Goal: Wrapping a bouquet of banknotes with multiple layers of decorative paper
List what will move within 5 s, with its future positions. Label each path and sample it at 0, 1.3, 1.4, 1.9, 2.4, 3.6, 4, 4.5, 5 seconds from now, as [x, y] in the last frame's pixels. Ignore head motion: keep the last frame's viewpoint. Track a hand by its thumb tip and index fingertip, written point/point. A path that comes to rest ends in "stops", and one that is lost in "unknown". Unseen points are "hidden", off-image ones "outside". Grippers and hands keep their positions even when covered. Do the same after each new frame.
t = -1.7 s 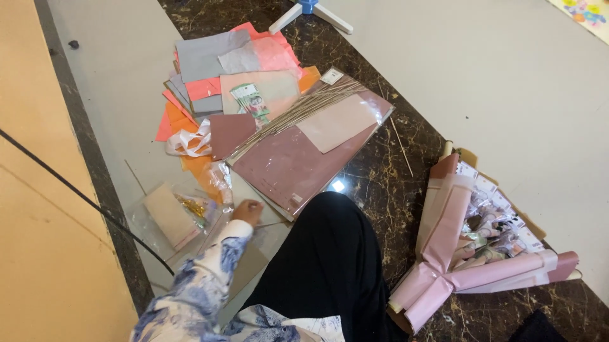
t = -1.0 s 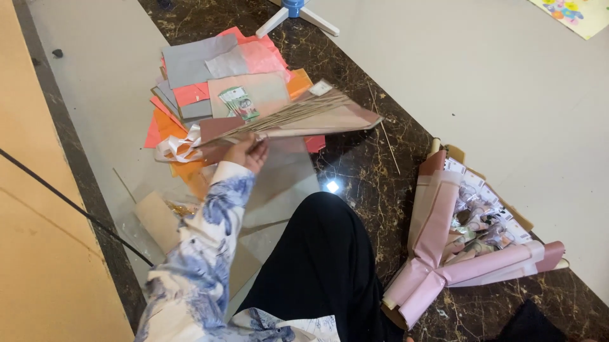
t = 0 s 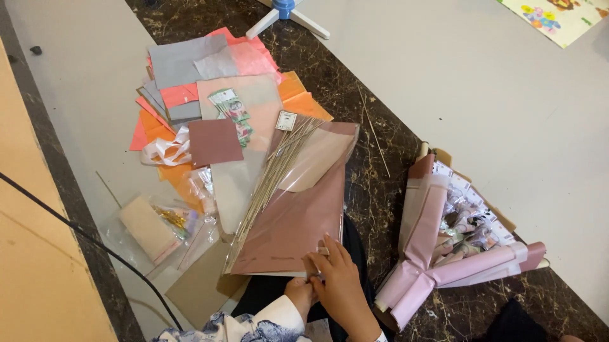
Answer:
clear packet of mauve paper and sticks: [295, 198] [316, 199] [314, 199] [306, 199] [304, 196] [302, 187] [295, 187] stops
small dusty pink paper sheet: [316, 160] [352, 166] [346, 165] [329, 163] [320, 169] [300, 213] [339, 280] [393, 319] outside
left hand: [319, 282]/[321, 278] [320, 291]/[320, 264] [316, 285]/[321, 259] [310, 258]/[289, 224] [323, 210]/[311, 196] [295, 251]/[287, 252] [377, 341]/[391, 331] [376, 251]/[397, 266] [366, 298]/[374, 276]
right hand: [314, 277]/[308, 258] [341, 256]/[340, 263] [344, 257]/[342, 260] [324, 267]/[329, 262] [311, 268]/[316, 264] [298, 266]/[297, 253] [312, 326]/[317, 291] outside/[454, 303] outside

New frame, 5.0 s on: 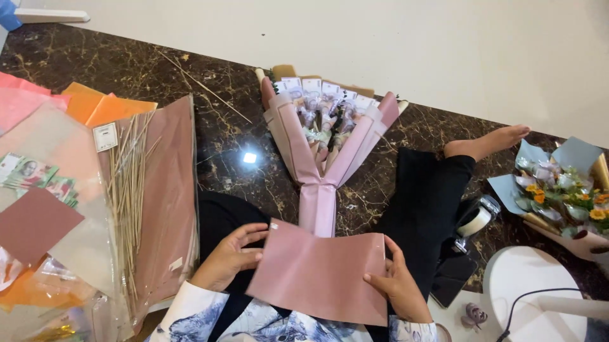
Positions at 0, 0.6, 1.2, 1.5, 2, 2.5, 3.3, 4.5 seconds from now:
small dusty pink paper sheet: [322, 274] [333, 206] [322, 183] [322, 176] [323, 173] [320, 176] [319, 169] [322, 169]
left hand: [263, 254]/[265, 227] [281, 213]/[274, 196] [274, 187]/[267, 177] [272, 179]/[267, 173] [301, 182]/[292, 166] [322, 199]/[288, 180] [303, 195]/[287, 181] [307, 198]/[301, 190]
right hand: [366, 271]/[386, 237] [367, 214]/[376, 197] [350, 191]/[368, 179] [356, 193]/[362, 183] [349, 192]/[353, 188] [349, 198]/[365, 183] [331, 196]/[342, 187] [329, 197]/[332, 190]

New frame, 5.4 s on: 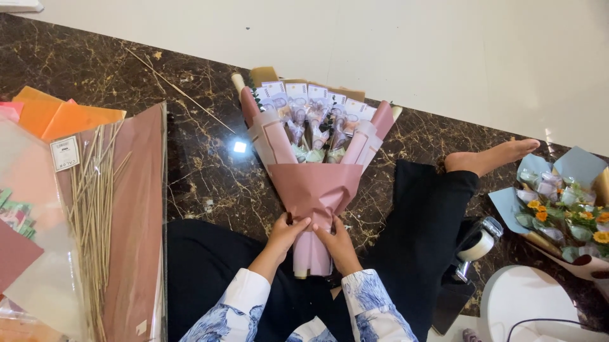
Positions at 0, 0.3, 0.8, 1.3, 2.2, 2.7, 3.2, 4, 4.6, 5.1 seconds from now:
small dusty pink paper sheet: [315, 193] [315, 192] [319, 228] [316, 245] [319, 190] [318, 187] [345, 211] [329, 250] [313, 249] [312, 257]
pink-wrapped banknote bouquet: [316, 150] [317, 146] [338, 128] [329, 144] [321, 148] [319, 157] stops
left hand: [315, 219]/[300, 214] [314, 226]/[291, 208] [314, 231]/[297, 204] [315, 233]/[306, 209] [303, 210]/[281, 202] [277, 206]/[265, 203] [293, 225]/[270, 208] [273, 244]/[307, 236] [291, 263]/[278, 240] [281, 257]/[270, 237]
right hand: [307, 223]/[329, 213] [307, 232]/[330, 211] [316, 239]/[323, 217] [320, 238]/[325, 217] [318, 227]/[331, 213] [364, 207]/[380, 211] [369, 250]/[368, 225] [354, 286]/[342, 257] [358, 270]/[370, 257] [340, 276]/[338, 266]

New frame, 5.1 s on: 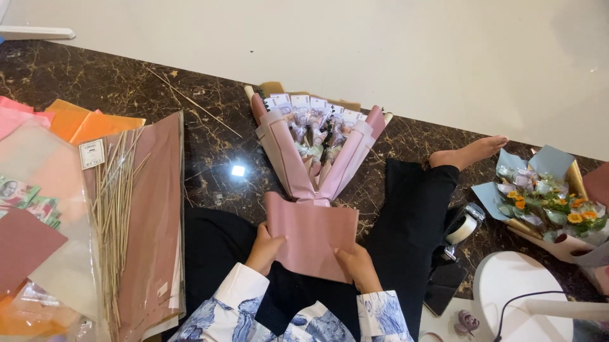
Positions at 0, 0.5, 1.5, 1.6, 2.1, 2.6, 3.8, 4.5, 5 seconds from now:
small dusty pink paper sheet: [311, 237] [326, 260] [331, 247] [331, 247] [322, 249] [321, 233] [312, 229] [313, 231] [311, 237]
left hand: [283, 238]/[272, 223] [317, 185]/[318, 174] [321, 171]/[315, 162] [320, 173]/[314, 171] [288, 194]/[280, 186] [277, 231]/[268, 197] [270, 225]/[274, 215] [314, 226]/[295, 211] [314, 218]/[305, 214]
right hand: [337, 251]/[335, 246] [346, 264]/[342, 245] [350, 249]/[345, 237] [351, 249]/[344, 232] [351, 249]/[346, 233] [362, 234]/[363, 229] [355, 238]/[356, 231] [318, 210]/[331, 208] [315, 223]/[318, 222]

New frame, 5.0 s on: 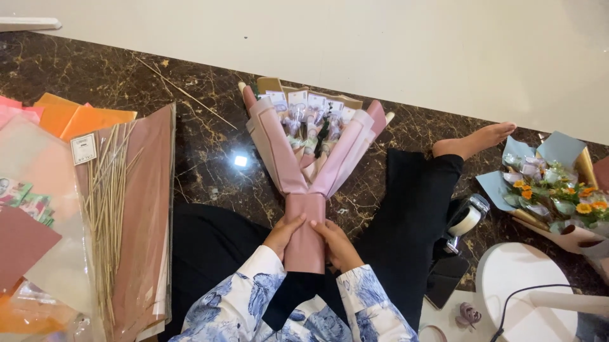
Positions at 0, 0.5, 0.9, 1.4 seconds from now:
small dusty pink paper sheet: [305, 233] [313, 236] [311, 248] [307, 253]
pink-wrapped banknote bouquet: [308, 160] [326, 118] [307, 127] [335, 116]
left hand: [308, 213]/[301, 209] [323, 230]/[298, 199] [312, 233]/[307, 207] [318, 232]/[302, 198]
right hand: [309, 219]/[314, 216] [309, 224]/[323, 199] [315, 243]/[331, 206] [322, 236]/[324, 200]

